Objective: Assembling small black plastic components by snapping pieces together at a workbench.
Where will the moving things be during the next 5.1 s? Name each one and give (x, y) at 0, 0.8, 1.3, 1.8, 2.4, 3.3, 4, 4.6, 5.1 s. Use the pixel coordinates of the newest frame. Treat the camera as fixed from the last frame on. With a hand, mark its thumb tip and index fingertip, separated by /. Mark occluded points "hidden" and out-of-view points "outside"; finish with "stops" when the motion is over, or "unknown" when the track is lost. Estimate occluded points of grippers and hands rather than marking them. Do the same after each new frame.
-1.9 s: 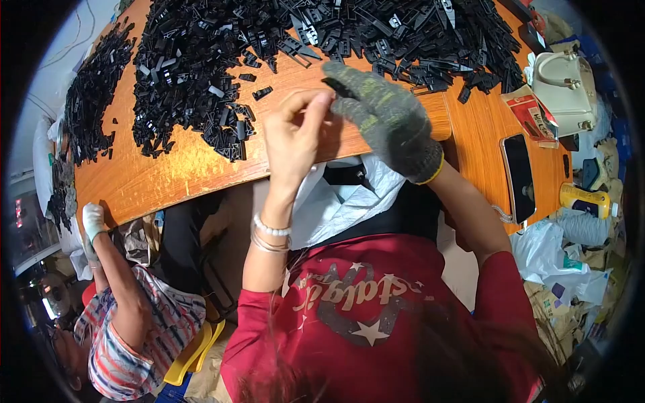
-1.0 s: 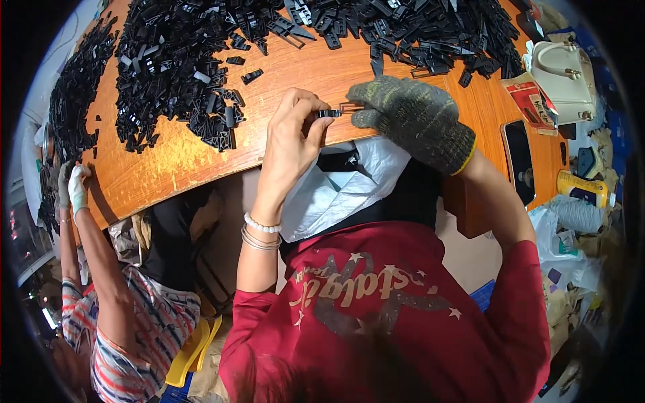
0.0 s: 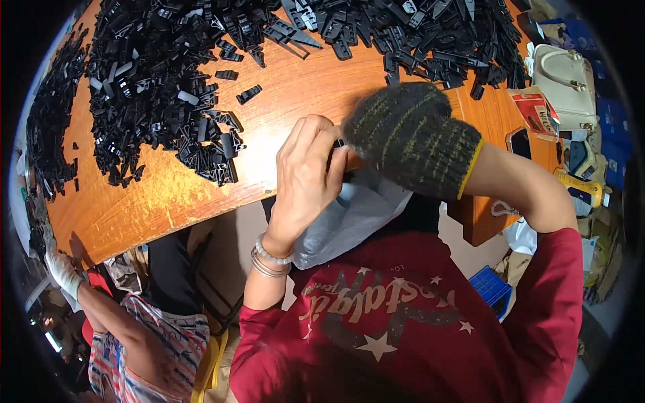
black pointed plastic piece with wire loop: (375, 137) (389, 149) (391, 168) hidden hidden hidden hidden hidden hidden
small black plastic clip: (339, 143) (346, 155) (369, 172) hidden hidden hidden hidden hidden hidden
black pointed plastic piece with wire loop: (391, 70) (391, 70) (391, 70) (372, 79) (390, 118) hidden (413, 146) (406, 168) hidden
small black plastic clip: (249, 94) (249, 94) (249, 94) (249, 94) (338, 119) hidden (379, 147) (370, 169) hidden
left hand: (341, 150)/(338, 136) (332, 155)/(344, 141) (369, 156)/(357, 166) (367, 93)/(346, 101) (328, 126)/(327, 114) (359, 144)/(356, 134) (367, 145)/(379, 142) (367, 167)/(365, 177) (290, 55)/(282, 34)
right hand: (382, 170)/(372, 152) (396, 168)/(379, 135) (396, 189)/(379, 163) (414, 152)/(404, 130) (388, 136)/(376, 120) (380, 153)/(374, 132) (417, 154)/(403, 125) (416, 176)/(400, 140) (396, 198)/(378, 176)

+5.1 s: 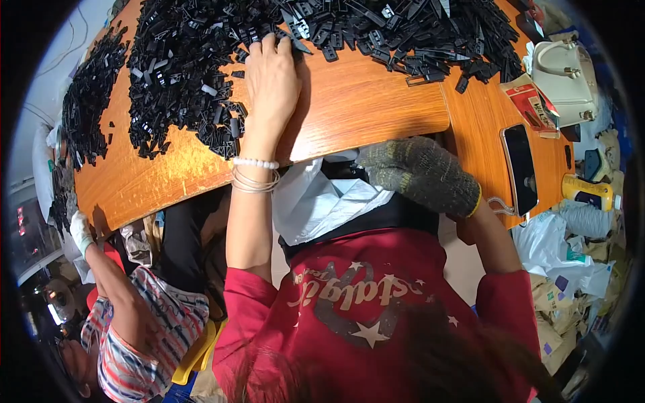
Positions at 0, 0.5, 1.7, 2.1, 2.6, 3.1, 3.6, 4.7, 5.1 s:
black pointed plastic piece with wire loop: (296, 43) (339, 100) hidden hidden (379, 129) (371, 153) hidden hidden hidden
small black plastic clip: (238, 74) (238, 74) (342, 121) (342, 127) (342, 136) (349, 156) hidden hidden hidden
bunch of black plastic parts: hidden hidden hidden hidden hidden hidden outside (251, 26) (269, 39)
left hand: (292, 60)/(286, 43) (330, 111)/(329, 102) (343, 128)/(343, 120) (339, 132)/(338, 120) (330, 131)/(344, 122) (347, 130)/(339, 140) outside (283, 16)/(275, 8) (289, 35)/(281, 25)
right hand: (379, 181)/(364, 162) (348, 126)/(338, 106) (376, 132)/(358, 111) (357, 143)/(346, 124) (394, 138)/(379, 111) (387, 166)/(371, 142) (374, 167)/(367, 155) (334, 145)/(317, 131) (333, 143)/(311, 127)

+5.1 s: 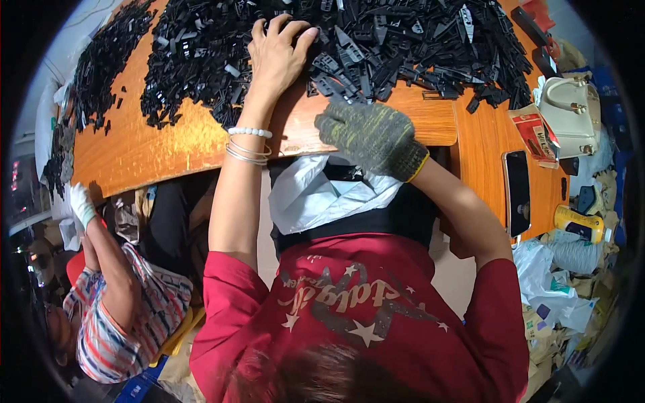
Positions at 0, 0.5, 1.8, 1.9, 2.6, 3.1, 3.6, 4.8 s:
bunch of black plastic parts: (292, 35) (304, 71) stops
black pointed plastic piece with wire loop: hidden hidden (326, 105) (326, 106) (358, 147) (379, 133) (374, 139) (378, 168)
small black plastic clip: hidden hidden hidden hidden (309, 118) (347, 135) (356, 139) (360, 169)
left hand: (313, 35)/(307, 24) (293, 85)/(293, 76) (341, 128)/(347, 112) (340, 130)/(346, 113) (331, 143)/(334, 134) (341, 140)/(339, 132) (349, 145)/(350, 136) (344, 160)/(362, 159)
right hand: (339, 144)/(320, 125) (353, 156)/(334, 137) (368, 162)/(363, 134) (365, 161)/(362, 131) (370, 161)/(363, 136) (388, 153)/(378, 134) (392, 152)/(378, 131) (396, 178)/(383, 150)

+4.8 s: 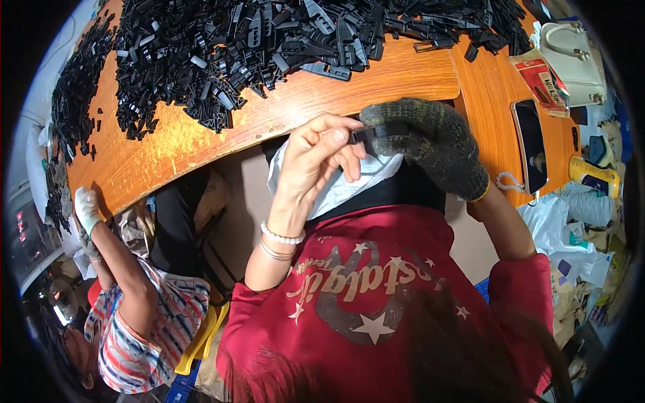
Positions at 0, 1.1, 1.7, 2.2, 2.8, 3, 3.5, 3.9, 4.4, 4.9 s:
black pointed plastic piece with wire loop: (377, 132) (365, 140) hidden hidden hidden hidden hidden hidden hidden hidden
small black plastic clip: (356, 136) (342, 142) hidden hidden hidden hidden hidden hidden hidden hidden
black pointed plastic piece with wire loop: (328, 71) (329, 89) (335, 124) (333, 97) (335, 93) (346, 87) (354, 94) hidden hidden hidden
small black plastic clip: hidden hidden hidden hidden (306, 93) (316, 84) (330, 95) (328, 98) hidden hidden
left hand: (336, 129)/(357, 125) (311, 101)/(315, 83) (317, 123)/(320, 104) (282, 80)/(268, 83) (304, 102)/(298, 90) (311, 93)/(303, 81) (326, 103)/(320, 92) (330, 106)/(322, 95) (329, 110)/(325, 96) (327, 114)/(326, 96)
right hand: (399, 141)/(379, 112) (388, 149)/(381, 125) (348, 132)/(339, 92) (343, 117)/(332, 101) (351, 115)/(339, 103) (355, 107)/(347, 90) (369, 112)/(354, 90) (360, 118)/(338, 94) (342, 117)/(332, 96) (344, 110)/(339, 91)

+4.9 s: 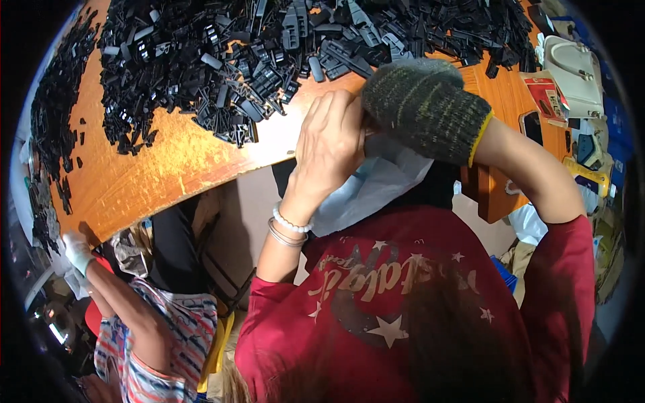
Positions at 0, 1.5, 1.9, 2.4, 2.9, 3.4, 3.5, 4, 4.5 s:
black pointed plastic piece with wire loop: (346, 57) (345, 58) (333, 79) (365, 111) (364, 103) (365, 113) (363, 113) hidden hidden
small black plastic clip: hidden hidden hidden (305, 63) (330, 108) (337, 116) (337, 117) (343, 123) hidden
left hand: (356, 125)/(359, 108) (348, 82)/(351, 64) (324, 105)/(315, 96) (310, 69)/(292, 77) (330, 114)/(318, 111) (335, 125)/(328, 113) (337, 124)/(331, 115) (344, 128)/(338, 120) (343, 134)/(337, 125)
right hand: (383, 126)/(379, 106) (408, 165)/(391, 144) (374, 132)/(365, 104) (370, 132)/(355, 103) (376, 129)/(356, 112) (385, 131)/(364, 119) (387, 129)/(365, 115) (388, 137)/(368, 112) (378, 134)/(347, 118)

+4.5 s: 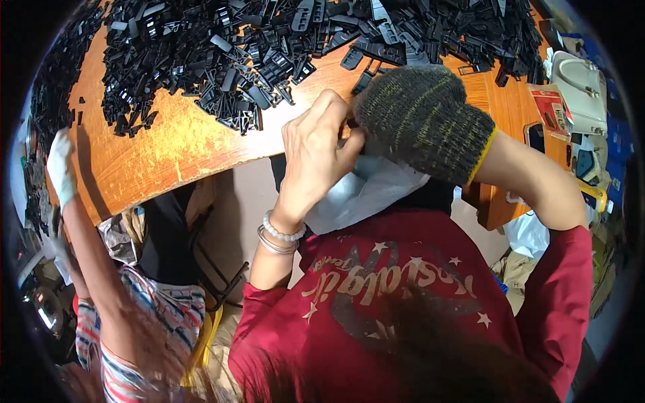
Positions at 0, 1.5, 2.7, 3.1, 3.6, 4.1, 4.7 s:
black pointed plastic piece with wire loop: (363, 81) (397, 116) (393, 93) (395, 92) (393, 107) hidden hidden
small black plastic clip: hidden hidden (341, 87) (342, 73) (365, 110) stops
left hand: (352, 130)/(346, 120) (372, 152)/(368, 149) (328, 88)/(323, 80) (361, 72)/(333, 74) (355, 117)/(363, 107) (361, 122)/(365, 114) (364, 119)/(369, 111)
right hand: (388, 133)/(358, 113) (390, 157)/(374, 132) (397, 138)/(383, 109) (397, 136)/(380, 104) (405, 125)/(397, 94) (407, 139)/(387, 111) (395, 133)/(384, 114)

